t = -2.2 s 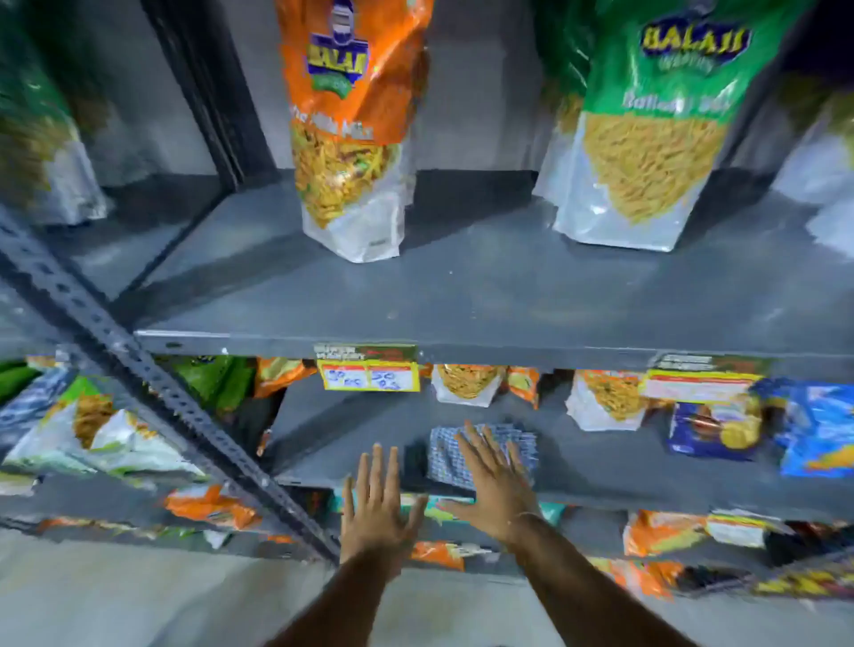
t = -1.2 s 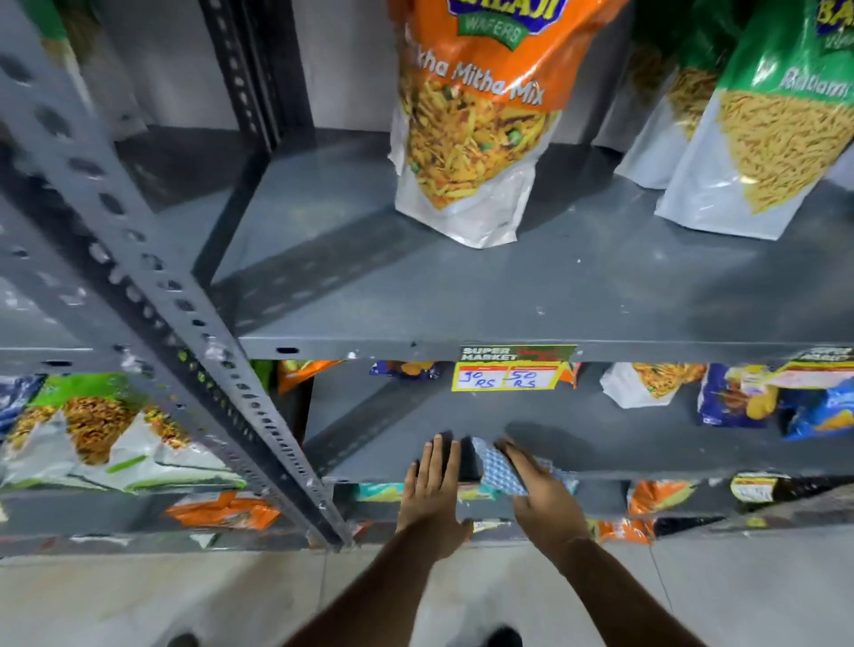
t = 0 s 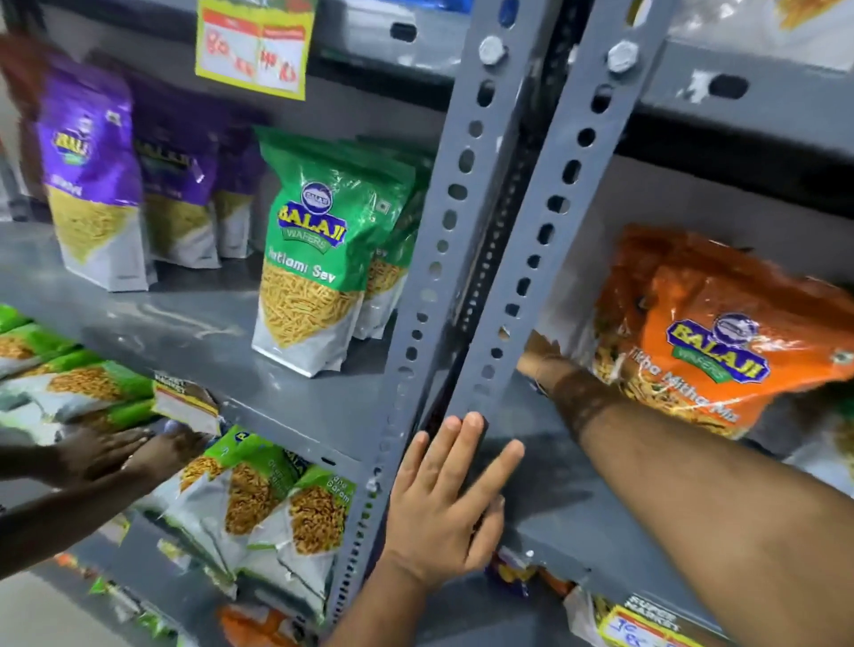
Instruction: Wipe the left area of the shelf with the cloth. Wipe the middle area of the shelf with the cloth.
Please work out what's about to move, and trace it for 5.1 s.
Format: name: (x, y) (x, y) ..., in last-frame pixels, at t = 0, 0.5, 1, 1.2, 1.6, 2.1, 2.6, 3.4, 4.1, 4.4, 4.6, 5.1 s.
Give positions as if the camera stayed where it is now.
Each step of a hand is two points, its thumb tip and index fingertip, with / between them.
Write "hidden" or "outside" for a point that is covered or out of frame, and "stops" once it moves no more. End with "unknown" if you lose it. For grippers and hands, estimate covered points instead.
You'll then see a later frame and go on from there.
blue checkered cloth: hidden (537, 375) (496, 388) (504, 397) (542, 465) (528, 453) (570, 431) outside (704, 403) (738, 438) (753, 466) (742, 498)
left hand: (492, 488)/(504, 432) (495, 493)/(503, 432) (495, 492)/(501, 429) (496, 496)/(500, 433) (495, 502)/(496, 431) (492, 507)/(492, 432) (497, 507)/(497, 431) (599, 528)/(601, 455) (599, 518)/(571, 472) (599, 517)/(575, 473) (605, 515)/(580, 474) (612, 515)/(586, 478)
right hand: (497, 338)/(498, 349) (483, 364)/(490, 364) (480, 391)/(477, 366) (469, 400)/(460, 372) (497, 474)/(476, 435) (492, 468)/(471, 427) (556, 427)/(540, 400) outside (697, 411)/(685, 403) (673, 417)/(660, 409) (696, 457)/(682, 436) (757, 504)/(747, 462)

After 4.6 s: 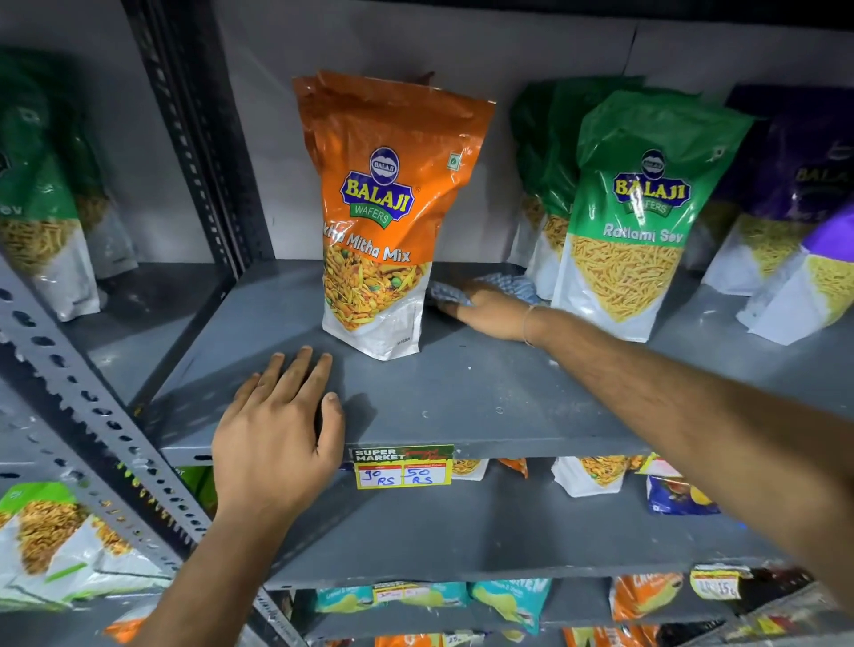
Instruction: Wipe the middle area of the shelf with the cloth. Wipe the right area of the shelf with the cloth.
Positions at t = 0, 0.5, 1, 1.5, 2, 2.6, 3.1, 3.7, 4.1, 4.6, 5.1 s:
blue checkered cloth: (491, 288) (472, 321) (493, 322) (574, 368) (500, 392) (529, 368) (492, 341) (619, 399) (796, 296) (688, 269) (710, 307)
left hand: (322, 394)/(316, 364) (323, 392)/(319, 366) (324, 393)/(318, 362) (318, 391)/(315, 360) (315, 392)/(313, 361) (316, 393)/(311, 360) (314, 393)/(309, 358) (455, 414)/(462, 357) (565, 398)/(526, 351) (560, 393)/(529, 342) (561, 393)/(530, 344)
right hand: (436, 301)/(437, 285) (471, 322)/(467, 288) (463, 329)/(462, 307) (508, 349)/(504, 328) (442, 406)/(420, 360) (465, 364)/(456, 327) (470, 358)/(460, 337) (660, 336)/(639, 327) (789, 260)/(780, 252) (628, 273)/(614, 267) (651, 319)/(640, 303)

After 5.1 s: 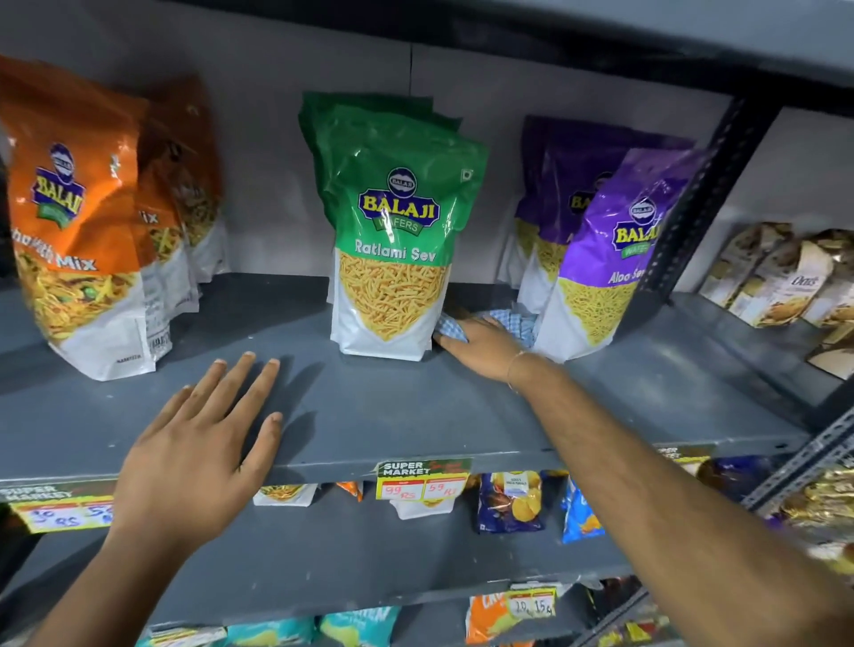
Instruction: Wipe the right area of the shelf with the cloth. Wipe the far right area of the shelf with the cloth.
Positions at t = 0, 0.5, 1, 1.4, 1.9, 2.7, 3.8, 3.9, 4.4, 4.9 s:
blue checkered cloth: (496, 326) (492, 358) (496, 369) (535, 372) (481, 399) (363, 425) (782, 381) (784, 348) (631, 283) (672, 318)
left hand: (270, 417)/(268, 363) (267, 418)/(263, 367) (269, 419)/(265, 369) (268, 417)/(264, 369) (260, 414)/(261, 364) (239, 411)/(242, 354) (551, 415)/(510, 362) (557, 412)/(515, 365) (537, 414)/(504, 377) (526, 414)/(504, 374)
right hand: (437, 337)/(442, 321) (460, 371)/(452, 341) (454, 371)/(440, 342) (495, 365)/(493, 347) (409, 386)/(412, 378) (296, 445)/(287, 406) (790, 344)/(764, 340) (785, 320)/(768, 314) (622, 289)/(614, 287) (630, 323)/(619, 317)

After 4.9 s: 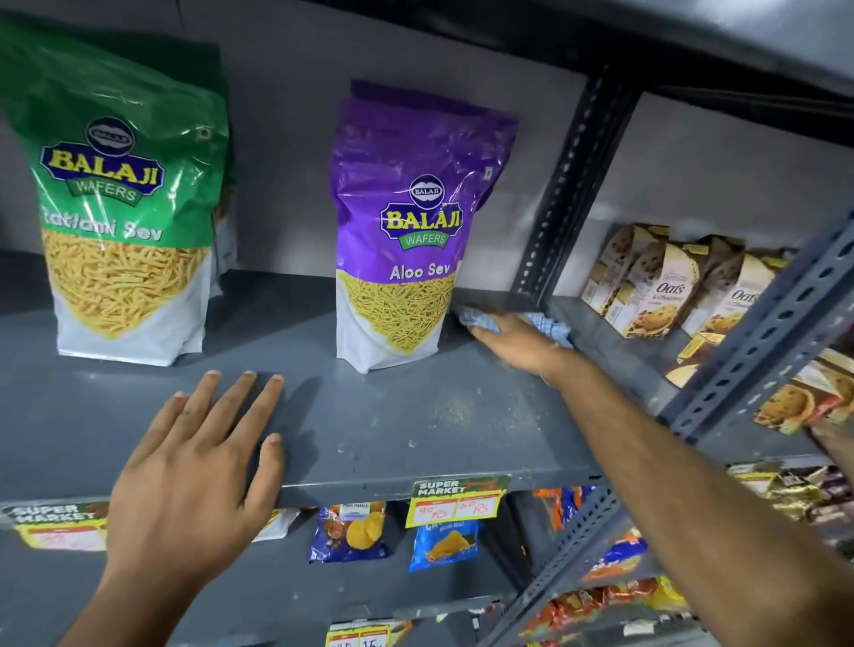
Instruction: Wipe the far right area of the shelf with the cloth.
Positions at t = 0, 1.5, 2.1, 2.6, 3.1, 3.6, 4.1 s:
blue checkered cloth: (518, 324) (534, 349) (504, 407) (404, 408) (421, 408) (418, 375) (329, 508)
left hand: (265, 439)/(264, 386) (261, 439)/(261, 375) (258, 440)/(260, 375) (253, 439)/(244, 374) (252, 437)/(240, 371) (248, 435)/(231, 369) (229, 453)/(234, 378)
right hand: (469, 328)/(469, 321) (520, 357)/(517, 345) (426, 386)/(434, 355) (405, 424)/(397, 393) (348, 414)/(346, 394) (414, 386)/(399, 359) (324, 514)/(300, 482)

